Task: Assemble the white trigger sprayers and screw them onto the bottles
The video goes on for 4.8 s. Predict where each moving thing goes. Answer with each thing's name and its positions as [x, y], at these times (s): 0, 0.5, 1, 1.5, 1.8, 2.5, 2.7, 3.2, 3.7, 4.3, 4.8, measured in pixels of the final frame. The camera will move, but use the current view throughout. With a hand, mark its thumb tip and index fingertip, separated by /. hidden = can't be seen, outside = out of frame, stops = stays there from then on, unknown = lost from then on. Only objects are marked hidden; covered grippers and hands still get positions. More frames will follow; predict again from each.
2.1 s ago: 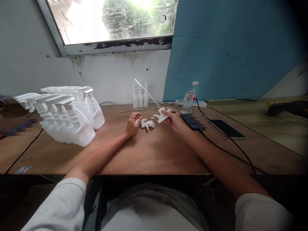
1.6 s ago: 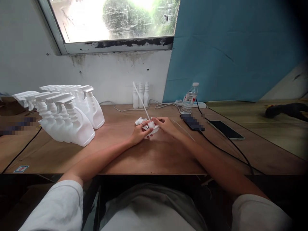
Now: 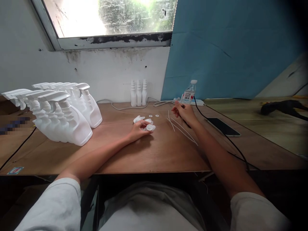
small screwdriver: [180, 105] [166, 118] [161, 132] [160, 132] [164, 124] [155, 132] [153, 138] [158, 132] [164, 122] [160, 123] [162, 116]
white trigger sprayer head: [150, 128] [147, 127] [145, 129] [145, 130] [143, 130] [142, 126] [142, 126] [141, 127] [142, 129] [143, 130] [142, 126]
left hand: [153, 132]/[151, 127] [152, 130]/[150, 123] [152, 132]/[147, 125] [153, 135]/[147, 129] [152, 134]/[146, 128] [148, 128]/[141, 124] [147, 127]/[141, 123] [151, 130]/[142, 124] unknown
right hand: [174, 100]/[173, 111] [159, 113]/[160, 120] [150, 130]/[160, 133] [150, 130]/[160, 135] [155, 120]/[156, 130] [148, 127]/[152, 135] [146, 132]/[151, 139] [152, 126]/[153, 135] [157, 117]/[157, 125] [155, 118]/[156, 124] [165, 109]/[163, 115]

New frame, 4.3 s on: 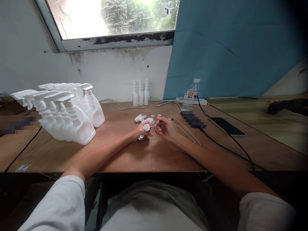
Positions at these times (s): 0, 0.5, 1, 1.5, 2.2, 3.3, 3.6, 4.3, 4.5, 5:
small screwdriver: [162, 123] [164, 115] [162, 118] [162, 119] [167, 116] [175, 94] [200, 86] [205, 96] [206, 96] [193, 100]
white trigger sprayer head: [145, 130] [144, 126] [136, 123] stops
white trigger sprayer head: [87, 87] [87, 87] [87, 87] [87, 87] [110, 94] [175, 108] [190, 103] [218, 91] [217, 90] [202, 94]
white plastic bottle: [96, 112] [96, 112] [96, 112] [96, 112] [105, 126] [139, 123] [132, 111] [124, 95] [129, 94] [130, 94]
thin white dip tube: hidden hidden hidden hidden hidden hidden [163, 105] [182, 73] [181, 73] [169, 85]
left hand: [155, 136]/[150, 127] [152, 129]/[143, 120] [142, 126]/[136, 118] [130, 101]/[128, 95] [112, 96]/[111, 86] [134, 120]/[137, 128] unknown
right hand: [157, 117]/[158, 123] [167, 108]/[165, 115] [163, 113]/[161, 116] [162, 115]/[160, 117] [163, 111]/[156, 115] [169, 117]/[167, 111] [178, 110]/[185, 103] [211, 89]/[214, 88] [210, 88]/[213, 89] [196, 93]/[198, 93]

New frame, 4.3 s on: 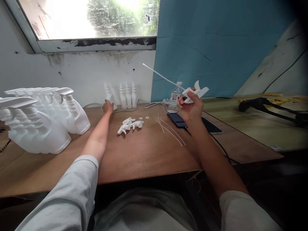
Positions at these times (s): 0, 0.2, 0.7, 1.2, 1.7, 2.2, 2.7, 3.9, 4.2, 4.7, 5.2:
small screwdriver: [184, 98] [184, 98] [174, 103] [163, 109] [153, 116] [144, 121] [144, 126] [146, 123] [145, 126] [143, 132] [143, 134]
white trigger sprayer head: [194, 94] [194, 93] [181, 97] [160, 114] [143, 134] [133, 128] [134, 132] [127, 135] stops
white plastic bottle: [110, 98] [116, 97] stops
thin white dip tube: [162, 76] [162, 77] [151, 88] [177, 152] [167, 164] hidden hidden hidden hidden [167, 143] [167, 143]
left hand: [114, 104]/[110, 102] [117, 105]/[115, 105] [120, 105]/[117, 104] [129, 121]/[129, 121] [140, 137]/[136, 130] [134, 131]/[130, 129] [136, 131]/[137, 128] [130, 126]/[129, 131] [130, 126]/[131, 131] [132, 128]/[131, 132] [130, 127]/[129, 131]
right hand: [188, 92]/[191, 91] [187, 91]/[190, 92] [176, 96]/[178, 95] [155, 115]/[154, 115] [139, 122]/[136, 134] [138, 129]/[140, 131] [138, 130]/[142, 134] [149, 115]/[143, 118] [141, 125]/[141, 127] [138, 133]/[138, 136] [137, 135]/[135, 135]

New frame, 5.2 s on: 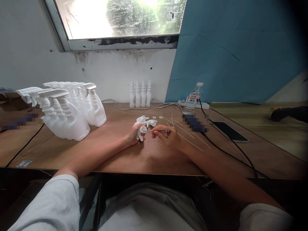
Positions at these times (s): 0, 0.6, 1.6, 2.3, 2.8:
small screwdriver: [160, 132] [160, 128] [155, 138] [166, 120] [182, 110]
white trigger sprayer head: [142, 132] [140, 131] [140, 130] [141, 125] [128, 116]
small white gasket ring: hidden hidden [142, 127] [158, 115] [158, 119]
left hand: [146, 124]/[144, 128] [145, 124]/[146, 127] [143, 122]/[144, 127] [142, 120]/[142, 120] [129, 119]/[128, 115]
right hand: [155, 132]/[152, 133] [156, 127]/[153, 128] [151, 139]/[146, 138] [162, 120]/[159, 119] [176, 111]/[176, 118]

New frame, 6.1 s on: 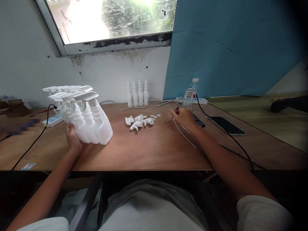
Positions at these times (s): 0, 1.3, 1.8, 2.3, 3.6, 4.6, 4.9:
small screwdriver: [177, 110] [180, 106] [183, 103] [187, 101] hidden [162, 119] [157, 123]
white trigger sprayer head: hidden [170, 104] [186, 94] [187, 97] [200, 96] [154, 121] [145, 131]
white plastic bottle: hidden [152, 121] [157, 129] [149, 123] [124, 94] [123, 96] [123, 96]
thin white dip tube: hidden hidden hidden hidden [161, 99] [176, 137] [173, 139]
right hand: [171, 110]/[174, 116] [163, 112]/[166, 106] [180, 102]/[178, 102] [176, 106]/[177, 101] [188, 97]/[193, 93] [156, 126]/[152, 121] [149, 130]/[152, 126]

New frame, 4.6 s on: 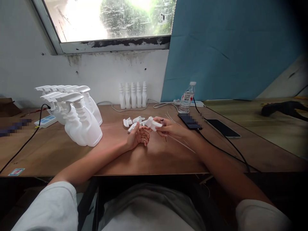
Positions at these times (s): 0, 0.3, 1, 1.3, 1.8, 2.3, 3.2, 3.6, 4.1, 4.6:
small screwdriver: [161, 121] [157, 125] [157, 128] [158, 127] [160, 126] [157, 134] [153, 133] [154, 134] [155, 132] [161, 121]
white trigger sprayer head: [153, 123] [144, 133] [142, 135] [141, 134] [140, 135] [141, 135] [136, 132] [136, 133] [139, 133] [142, 132]
thin white dip tube: [179, 142] [174, 142] [179, 138] [180, 136] [178, 136] [174, 134] [174, 134] [174, 134] [174, 134] hidden
small white gasket ring: hidden hidden hidden hidden hidden hidden [136, 129] [136, 129] [140, 130] [152, 119]
left hand: [140, 121]/[150, 131] [144, 129]/[146, 129] [147, 127]/[143, 129] [143, 124]/[143, 129] [144, 126]/[141, 131] [144, 126]/[141, 131] [139, 125]/[139, 129] [138, 125]/[139, 127] [141, 123]/[141, 128] [143, 129]/[141, 125]
right hand: [155, 128]/[151, 123] [148, 133]/[151, 128] [147, 129]/[158, 133] [167, 112]/[168, 116] [157, 119]/[155, 126] [151, 132]/[154, 138] [148, 133]/[144, 136] [150, 134]/[146, 137] [150, 132]/[145, 130] [155, 120]/[155, 122]

